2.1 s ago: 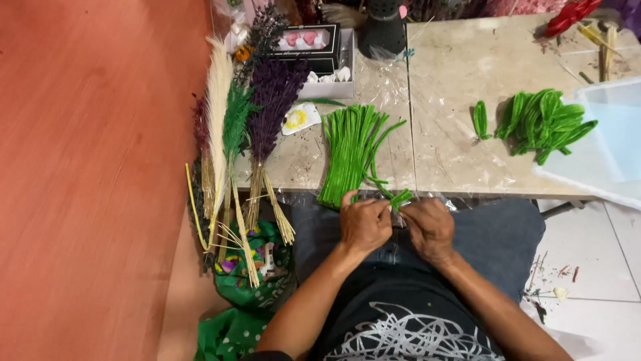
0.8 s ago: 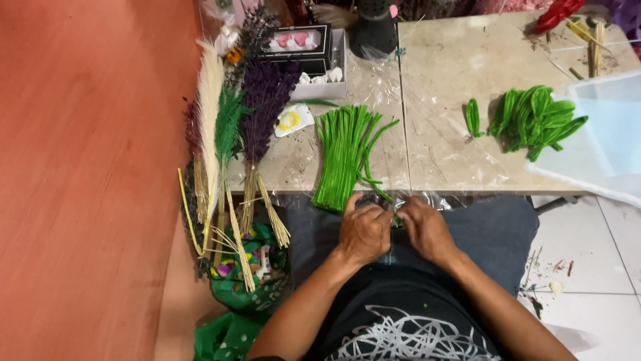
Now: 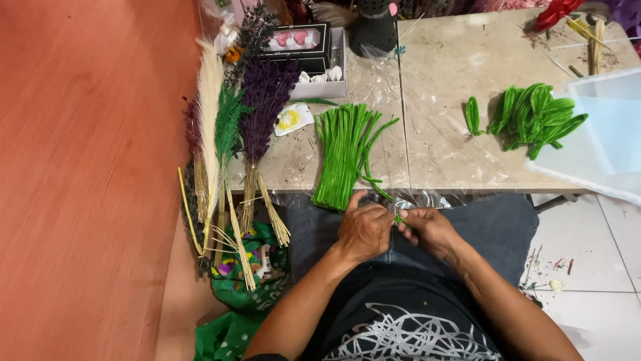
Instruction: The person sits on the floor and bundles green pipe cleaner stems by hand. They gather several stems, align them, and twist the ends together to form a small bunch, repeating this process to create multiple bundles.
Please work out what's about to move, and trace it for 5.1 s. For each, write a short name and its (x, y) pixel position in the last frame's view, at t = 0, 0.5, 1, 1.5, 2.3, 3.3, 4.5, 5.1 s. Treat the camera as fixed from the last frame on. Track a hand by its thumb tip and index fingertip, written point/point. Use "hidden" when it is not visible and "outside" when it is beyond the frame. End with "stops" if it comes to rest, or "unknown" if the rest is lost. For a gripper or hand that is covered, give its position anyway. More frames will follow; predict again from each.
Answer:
green pipe cleaner leaf: (397, 219) (397, 219) (379, 204) (374, 191) (405, 198) (389, 214) (378, 209) (391, 194)
left hand: (390, 222)/(392, 223) (388, 224)/(393, 222) (395, 215)/(397, 212) (378, 207)/(387, 209) (396, 228)/(393, 232) (387, 186)/(385, 195) (380, 179)/(380, 187) (398, 212)/(398, 216)
right hand: (400, 212)/(402, 227) (393, 225)/(394, 215) (401, 219)/(404, 222) (403, 218)/(404, 212) (403, 200)/(404, 210) (386, 229)/(388, 228) (384, 235)/(381, 235) (390, 228)/(389, 232)

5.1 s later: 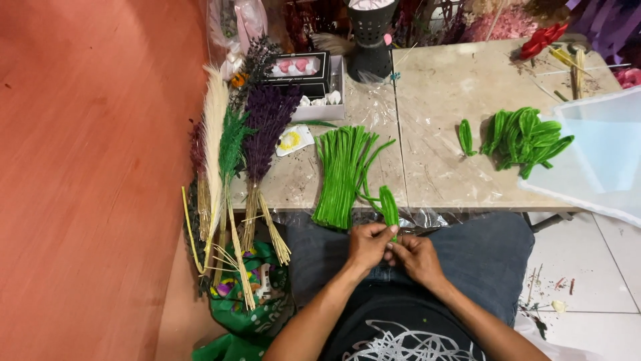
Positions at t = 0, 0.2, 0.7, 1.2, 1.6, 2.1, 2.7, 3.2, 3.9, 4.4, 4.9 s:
green pipe cleaner leaf: (390, 211) (392, 209) (378, 214) (468, 171) (476, 134) stops
left hand: (397, 228)/(396, 232) (402, 231)/(397, 234) (396, 224)/(395, 230) (375, 245)/(379, 241) (376, 244)/(380, 238) (351, 188)/(350, 186) (337, 192)/(334, 196) (329, 186)/(329, 185) (348, 188)/(345, 189) (354, 198)/(347, 199) (347, 182)/(339, 182)
right hand: (390, 244)/(388, 248) (393, 242)/(393, 251) (387, 241)/(384, 245) (460, 198)/(455, 206) (489, 164)/(515, 151) (435, 224)/(434, 218) (394, 246)/(393, 242) stops

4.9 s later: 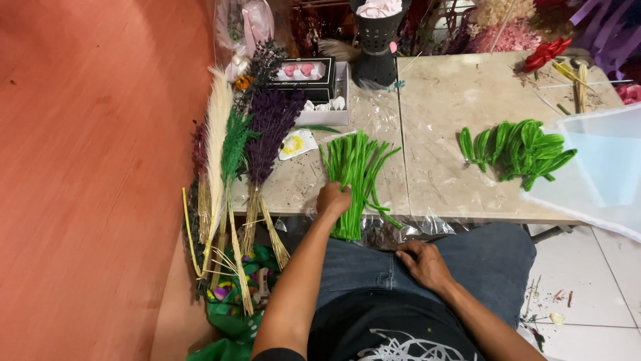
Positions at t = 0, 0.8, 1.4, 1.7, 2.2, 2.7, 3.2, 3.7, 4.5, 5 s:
small bunch of green pipe cleaner stems: (346, 183) (347, 191) (372, 208) (377, 207) (381, 208) (379, 206) (414, 229) (406, 235) (391, 233) (397, 226)
left hand: (351, 189)/(342, 188) (349, 188)/(349, 178) (383, 213)/(384, 203) (386, 214)/(389, 203) (391, 220)/(397, 211) (386, 226)/(395, 214) (394, 272)/(406, 269) (400, 243)/(403, 241) (385, 240)/(389, 237) (394, 231)/(398, 231)
right hand: (399, 253)/(395, 250) (393, 247)/(389, 236) (386, 266)/(387, 243) (387, 277)/(390, 244) (387, 276)/(392, 245) (403, 261)/(402, 245) (422, 208)/(414, 212) (420, 208)/(418, 220) (435, 217)/(436, 200) (404, 230)/(403, 233)

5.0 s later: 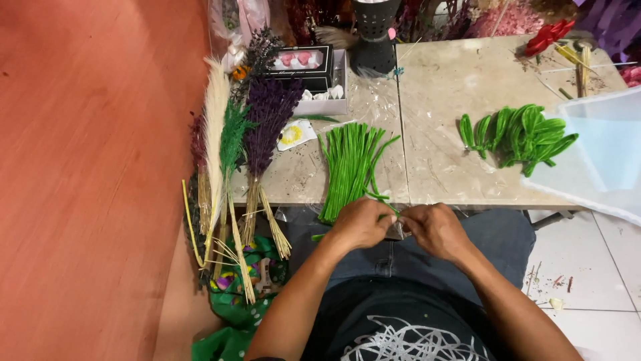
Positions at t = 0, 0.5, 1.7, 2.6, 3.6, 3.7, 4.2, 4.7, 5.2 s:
small bunch of green pipe cleaner stems: (395, 215) (394, 213) (398, 234) (387, 219) (394, 221) (394, 224) (385, 222) (386, 231) (370, 222)
left hand: (392, 220)/(395, 220) (397, 212)/(402, 223) (397, 218)/(392, 236) (384, 209)/(386, 217) (384, 211)/(384, 217) (387, 212)/(386, 218) (377, 214)/(375, 222) (387, 216)/(391, 217) (351, 191)/(353, 193)
right hand: (402, 219)/(401, 221) (401, 203)/(395, 202) (405, 205)/(398, 209) (383, 229)/(385, 210) (398, 239)/(400, 199) (389, 237)/(390, 195) (388, 226)/(383, 225) (388, 228)/(380, 224) (386, 239)/(388, 248)

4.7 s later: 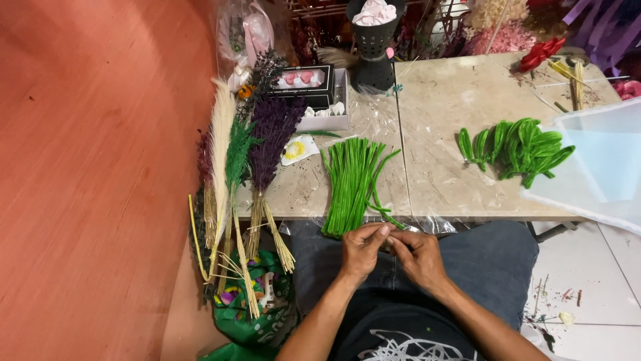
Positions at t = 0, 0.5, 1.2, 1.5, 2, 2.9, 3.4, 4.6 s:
small bunch of green pipe cleaner stems: (389, 242) (372, 233) (399, 252) (391, 254) (396, 243) (399, 238) (399, 247) (390, 234)
left hand: (388, 227)/(393, 228) (353, 203)/(355, 205) (395, 232)/(396, 226) (389, 236)/(387, 219) (397, 240)/(399, 226) (387, 229)/(387, 225) (383, 228)/(383, 225) (376, 217)/(374, 214)
right hand: (390, 239)/(382, 235) (389, 250)/(390, 259) (394, 241)/(393, 236) (392, 246)/(393, 240) (398, 237)/(395, 227) (417, 223)/(412, 221) (423, 235)/(420, 231) (401, 265)/(393, 259)

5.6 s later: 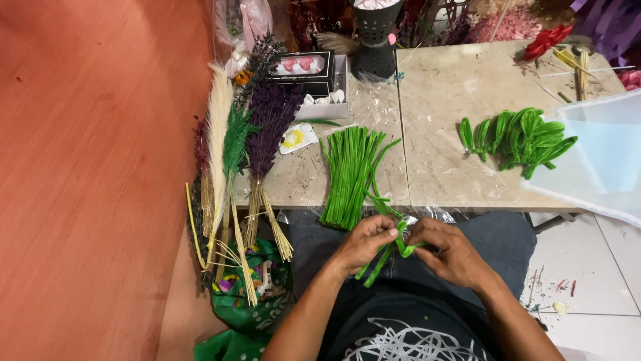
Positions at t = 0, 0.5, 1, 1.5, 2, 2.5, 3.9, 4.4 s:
small bunch of green pipe cleaner stems: (397, 244) (400, 240) (403, 234) (404, 227) (405, 230) (401, 227) (394, 221) (392, 220)
right hand: (412, 248)/(406, 248) (427, 237)/(412, 230) (440, 214)/(422, 211) (404, 226)/(405, 229) (412, 222)/(409, 235) (409, 222)/(410, 238) (411, 227)/(405, 223) (409, 228)/(405, 228)

